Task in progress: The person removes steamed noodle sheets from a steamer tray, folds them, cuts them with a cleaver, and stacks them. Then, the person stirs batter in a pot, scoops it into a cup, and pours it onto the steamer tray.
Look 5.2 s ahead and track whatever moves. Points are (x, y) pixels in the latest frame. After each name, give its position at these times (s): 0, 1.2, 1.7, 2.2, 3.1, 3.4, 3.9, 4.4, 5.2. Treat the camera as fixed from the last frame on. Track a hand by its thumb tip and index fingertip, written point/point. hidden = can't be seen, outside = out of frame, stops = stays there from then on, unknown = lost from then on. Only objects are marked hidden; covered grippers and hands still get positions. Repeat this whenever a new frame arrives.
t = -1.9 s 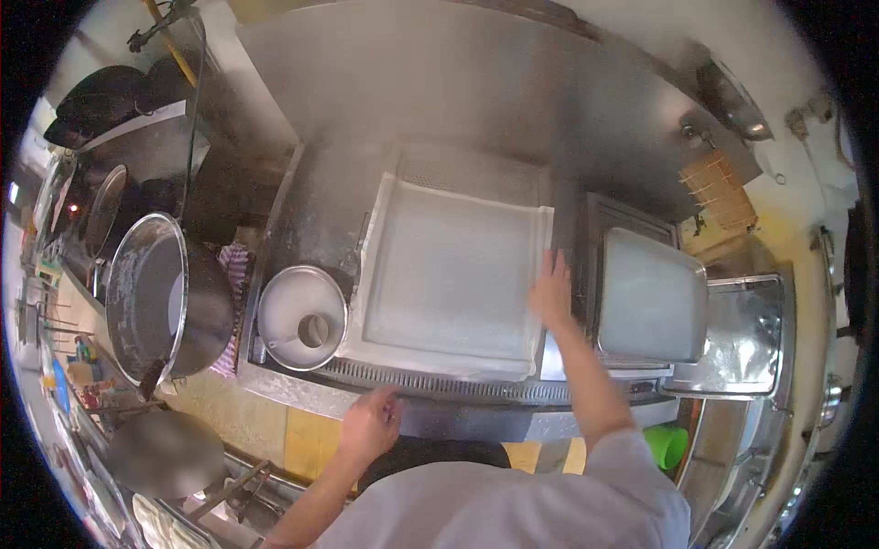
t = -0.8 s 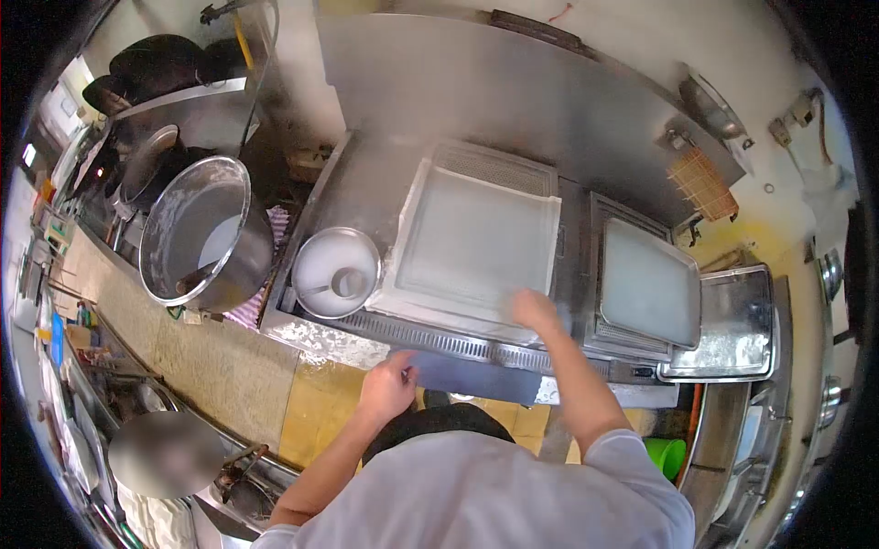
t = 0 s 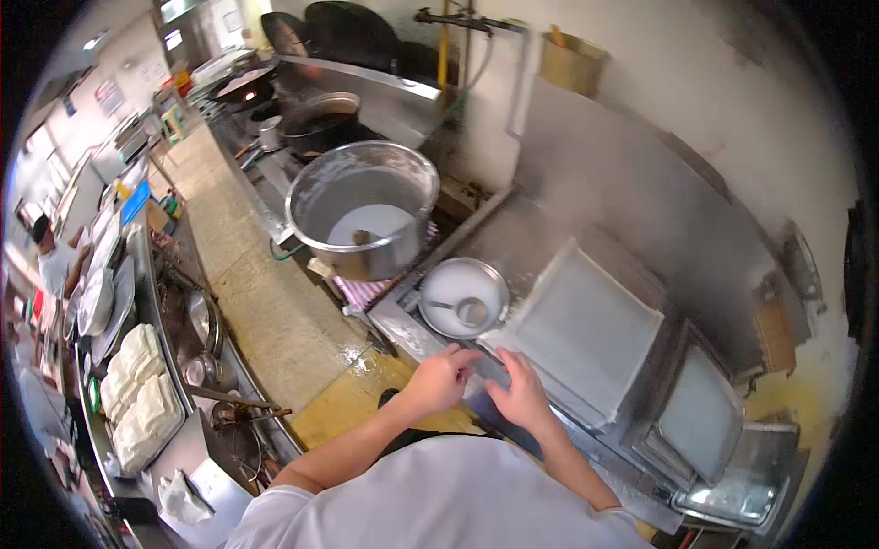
wooden-handled metal ladle: (363, 239) (351, 220) (385, 214) (362, 231) (398, 224) (412, 225) (381, 176) (338, 167) (288, 195)
small metal cup with handle: (471, 312) (471, 312) (471, 312) (471, 312) (471, 312) (471, 312) (471, 312) (490, 267) (378, 210)
left hand: (469, 372)/(479, 354) (325, 246)/(324, 236) (325, 248)/(323, 237) (324, 248)/(323, 238) (422, 257)/(433, 246) (424, 227)/(428, 222) (386, 171)/(387, 163) (341, 156)/(339, 148) (288, 179)/(283, 173)
right hand: (490, 385)/(501, 349) (373, 218)/(381, 220) (397, 226)/(411, 222) (365, 232)/(374, 243) (421, 295)/(431, 266) (441, 301)/(444, 291) (448, 294)/(439, 296) (457, 269)/(450, 272) (386, 213)/(390, 215)

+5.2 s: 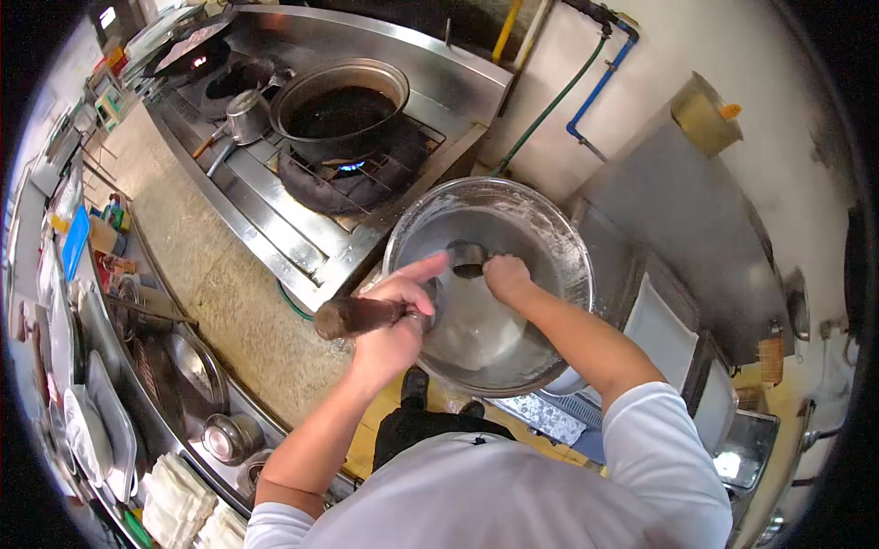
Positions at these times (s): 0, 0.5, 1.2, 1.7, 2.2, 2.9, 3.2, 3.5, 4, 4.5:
wooden-handled metal ladle: (398, 313) (395, 319) (423, 315) (514, 386) (590, 339) stops
small metal cup with handle: (467, 259) (461, 310) (522, 333) (646, 358) (681, 385) (674, 381) (661, 383) (665, 387) (689, 356) (710, 369)
left hand: (419, 305)/(424, 309) (411, 303)/(420, 311) (450, 318)/(462, 295) (546, 387)/(552, 364) (681, 452)/(693, 437) (643, 418)/(650, 413) (633, 409)/(642, 404) (626, 404)/(634, 398) (641, 394)/(646, 387) (656, 369)/(648, 341)
right hand: (493, 275)/(495, 274) (479, 319)/(476, 316) (568, 358)/(556, 355) (670, 392)/(658, 387) (682, 404)/(680, 412) (669, 394)/(667, 397) (656, 397)/(654, 400) (661, 403)/(658, 405) (676, 375)/(678, 369) (693, 397)/(702, 381)

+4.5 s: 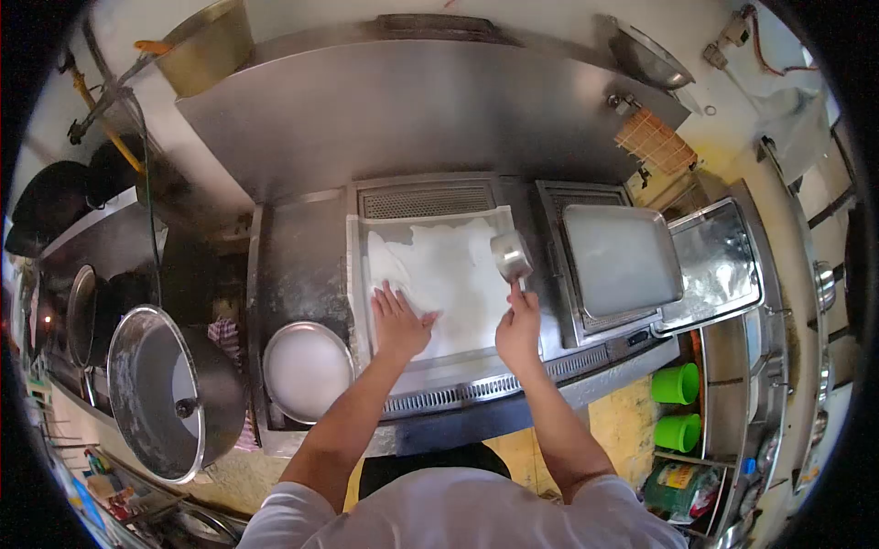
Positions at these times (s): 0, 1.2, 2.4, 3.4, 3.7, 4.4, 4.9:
small metal cup with handle: (511, 257) (487, 284) (307, 373) stops
stainless steel steamer lid: hidden hidden outside outside outside outside (369, 527)
left hand: (431, 313)/(394, 289) (359, 334)/(333, 319) (314, 492)/(302, 481) outside outside outside outside
right hand: (511, 314)/(513, 281) (507, 332)/(498, 304) (331, 478)/(314, 462) outside outside outside outside

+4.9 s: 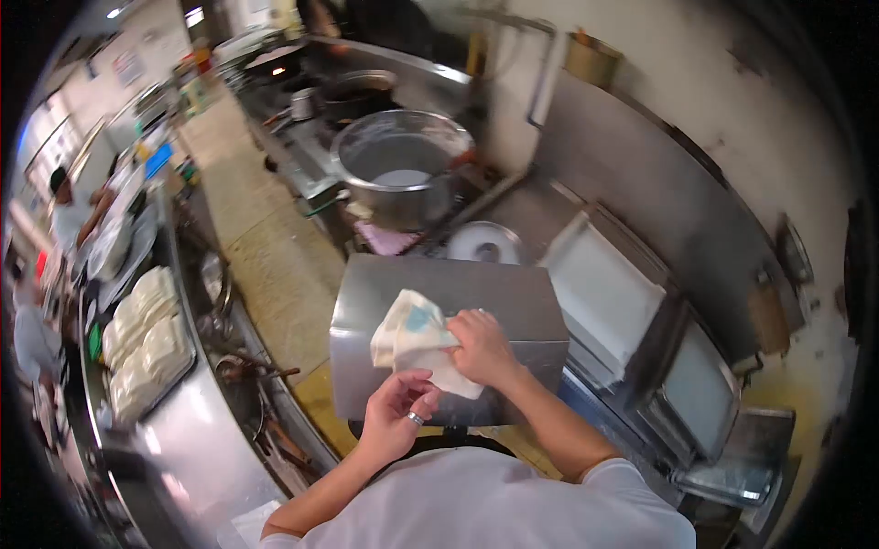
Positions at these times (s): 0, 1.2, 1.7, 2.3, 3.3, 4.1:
stainless steel steamer lid: (446, 336) (608, 275) stops
small white rag with blue mark: (418, 339) (627, 250) (619, 253) stops
large white steaming cloth: (255, 526) (255, 526) (255, 526) (255, 526) (255, 526) outside
left hand: (431, 396)/(427, 376) (523, 282)/(522, 274) (526, 277)/(529, 268) (530, 309)/(528, 298) (382, 537)/(367, 534) outside
right hand: (448, 347)/(453, 332) (636, 251)/(647, 259) (625, 252)/(636, 259) (565, 312)/(575, 299) (410, 512)/(396, 495) (302, 546)/(300, 545)

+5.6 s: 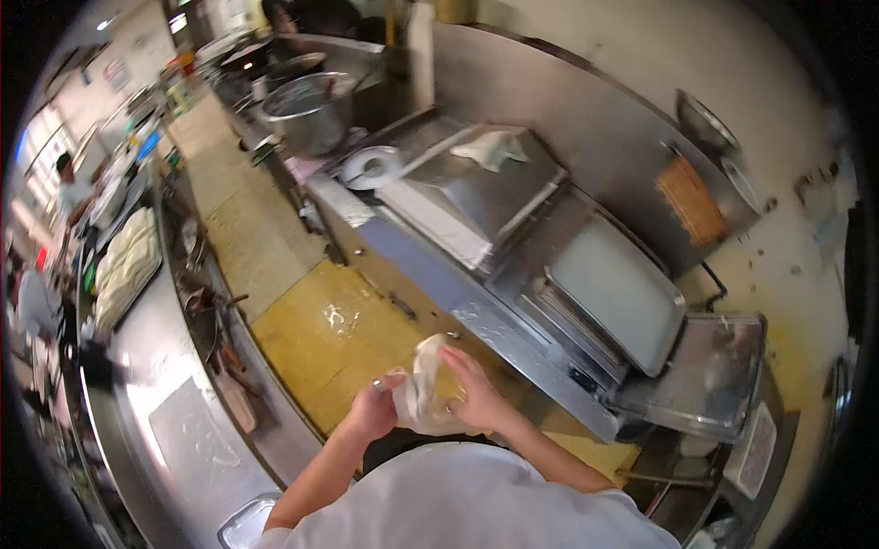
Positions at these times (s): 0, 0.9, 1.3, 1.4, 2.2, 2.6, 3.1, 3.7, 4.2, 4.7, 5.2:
large white steaming cloth: (429, 391) (649, 266) (622, 269) (620, 270) (662, 268) (652, 277) (660, 276) (649, 261) (642, 256) (633, 259) (655, 287)
left hand: (396, 375)/(415, 376) (598, 228)/(601, 225) (567, 285)/(568, 280) (565, 286)/(566, 283) (634, 240)/(649, 239) (623, 229)/(636, 227) (640, 252)/(653, 252) (640, 218)/(655, 218) (630, 198)/(644, 192) (614, 187)/(620, 184) (644, 264)/(648, 263)
right hand: (446, 392)/(441, 360) (673, 338)/(678, 331) (621, 330)/(629, 319) (621, 334)/(628, 325) (657, 291)/(655, 281) (658, 318)/(656, 312) (660, 282)/(660, 276) (640, 288)/(639, 280) (641, 309)/(638, 307) (639, 326)/(638, 328) (646, 272)/(641, 267)

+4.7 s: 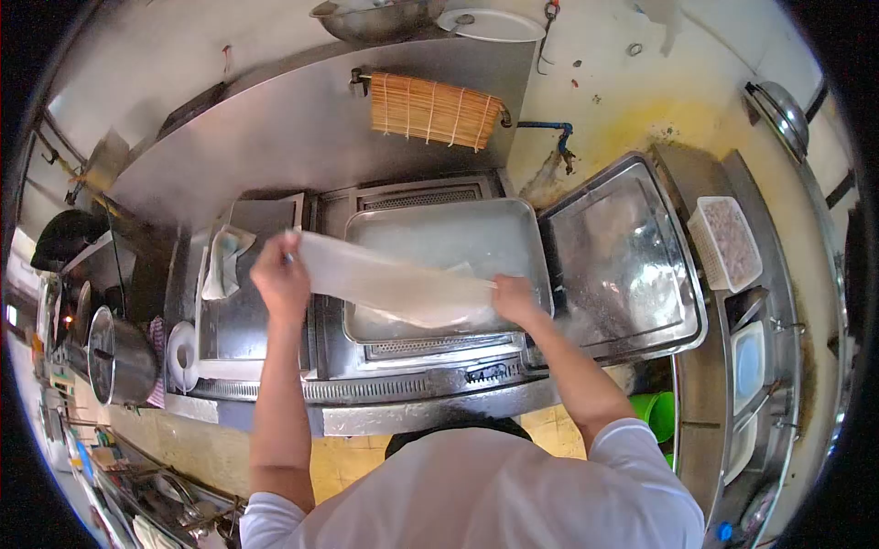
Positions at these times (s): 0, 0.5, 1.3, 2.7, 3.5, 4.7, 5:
large white steaming cloth: (398, 285) (445, 306) (455, 300) (416, 292) (438, 302) (447, 309) (421, 290)
left hand: (298, 245)/(301, 234) (415, 277)/(422, 268) (457, 275)/(450, 253) (357, 235)/(363, 224) (455, 235)/(463, 221) (404, 299)/(404, 296) (366, 256)/(374, 238)
right hand: (491, 291)/(493, 289) (431, 273)/(423, 267) (488, 264)/(480, 256) (479, 291)/(476, 293) (448, 242)/(436, 242) (502, 301)/(503, 292) (466, 283)/(463, 282)

